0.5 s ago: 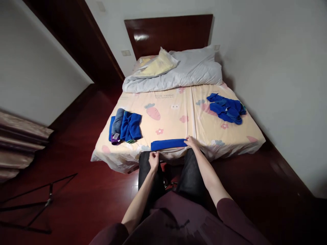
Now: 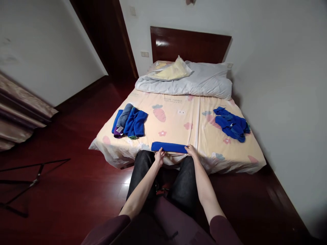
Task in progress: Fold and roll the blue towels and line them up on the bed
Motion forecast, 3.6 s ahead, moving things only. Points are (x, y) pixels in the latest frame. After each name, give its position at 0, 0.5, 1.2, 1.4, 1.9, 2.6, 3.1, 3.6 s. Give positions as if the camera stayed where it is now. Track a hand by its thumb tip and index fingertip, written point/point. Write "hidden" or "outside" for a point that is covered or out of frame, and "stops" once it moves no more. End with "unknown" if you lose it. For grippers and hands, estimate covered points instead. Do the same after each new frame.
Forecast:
blue towel: (170, 148) (171, 144) (156, 125) (142, 127) (136, 129) (133, 129) stops
left hand: (164, 146)/(160, 150) (164, 136)/(162, 137) (153, 124)/(152, 120) (137, 123)/(136, 121) (130, 126)/(129, 124) (129, 127)/(127, 123) (130, 129)/(124, 119) (136, 140)/(133, 130)
right hand: (185, 147)/(186, 147) (185, 147)/(185, 146) (154, 134)/(156, 129) (141, 135)/(141, 129) (135, 135)/(134, 130) unknown

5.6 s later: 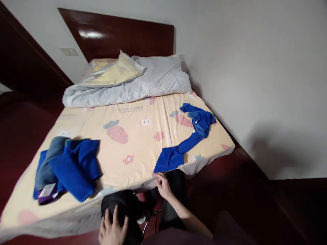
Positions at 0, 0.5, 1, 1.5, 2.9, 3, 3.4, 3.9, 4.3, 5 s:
blue towel: (178, 151) (159, 189) (145, 212) outside outside outside outside outside outside (92, 240)
left hand: (123, 222)/(113, 211) (140, 233)/(139, 215) outside/(138, 243) outside outside outside outside unknown
right hand: (158, 177)/(156, 171) (140, 231)/(137, 235) outside outside outside outside outside (194, 203)/(183, 203) (208, 205)/(201, 200) (222, 152)/(216, 149)

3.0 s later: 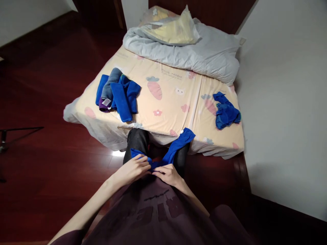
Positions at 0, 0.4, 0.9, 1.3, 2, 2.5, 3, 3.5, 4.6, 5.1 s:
blue towel: (168, 157) (157, 156) (147, 159) (148, 157) (173, 117) (178, 128) (190, 101) (182, 103) (176, 119) (183, 120)
left hand: (152, 171)/(149, 174) (123, 167)/(134, 166) (84, 160)/(98, 148) (83, 150)/(100, 140) (107, 94)/(117, 94) (117, 98)/(118, 98) (133, 61)/(137, 63) (135, 104)/(140, 102) (151, 119)/(151, 118) (162, 119)/(162, 113)
right hand: (153, 173)/(153, 174) (164, 163)/(160, 162) (201, 158)/(194, 154) (211, 164)/(206, 160) (247, 135)/(242, 132) (249, 138)/(247, 136) (255, 105)/(254, 103) (227, 123)/(226, 120) (208, 132)/(206, 129) (165, 119)/(164, 114)

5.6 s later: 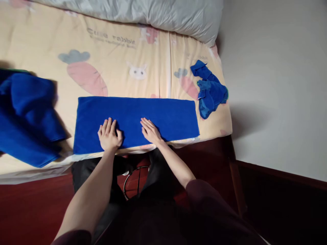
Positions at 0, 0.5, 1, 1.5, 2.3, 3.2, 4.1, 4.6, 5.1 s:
left hand: (120, 131)/(117, 120) (120, 131)/(116, 120) (118, 129)/(116, 119) (169, 128)/(171, 119) (85, 126)/(88, 121) (111, 108)/(107, 99) (100, 105)/(94, 95) stops
right hand: (143, 128)/(138, 122) (188, 122)/(185, 117) (188, 123)/(186, 116) (187, 123)/(186, 116) (187, 123)/(185, 116) (188, 122)/(186, 117) (133, 113)/(132, 104) (185, 109)/(186, 102) (188, 108)/(192, 101)

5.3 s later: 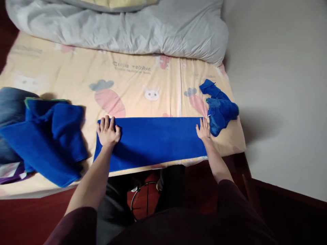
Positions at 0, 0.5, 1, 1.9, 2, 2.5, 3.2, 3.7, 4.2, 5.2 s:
blue towel: (154, 141) (154, 141) (154, 141) (154, 141) (154, 141) (154, 141) (156, 139) (155, 139) (156, 140) (173, 162)
left hand: (119, 126)/(114, 116) (112, 147)/(107, 136) (110, 190)/(103, 178) (110, 203)/(97, 195) (110, 203)/(99, 194) (161, 144)/(163, 138) (166, 118)/(166, 116) (167, 116)/(166, 114) (166, 116)/(166, 113) (169, 98)/(172, 95)
right hand: (198, 126)/(201, 119) (198, 138)/(200, 130) (205, 154)/(207, 147) (164, 167)/(165, 164) (165, 164)/(165, 162) (166, 161)/(164, 160) (166, 163)/(164, 159) (167, 163)/(165, 160) (166, 165)/(164, 162) (213, 176)/(208, 168)

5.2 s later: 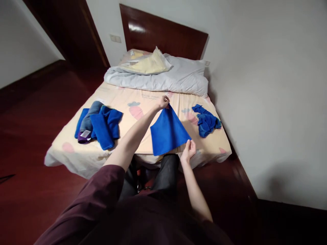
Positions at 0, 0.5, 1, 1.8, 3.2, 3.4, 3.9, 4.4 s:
blue towel: (169, 132) (183, 110) (179, 114) (160, 121) (152, 132) (153, 132) stops
left hand: (169, 102)/(170, 102) (162, 81)/(162, 77) (156, 79)/(154, 77) (125, 88)/(125, 84) (133, 148)/(132, 145) (134, 148)/(133, 146) (133, 153)/(131, 151) (137, 141)/(133, 141)
right hand: (190, 140)/(189, 140) (216, 107)/(217, 106) (216, 103)/(220, 101) (200, 111)/(206, 108) (166, 150)/(169, 147) (165, 149)/(169, 148) (165, 152)/(171, 152) (166, 142)/(171, 144)

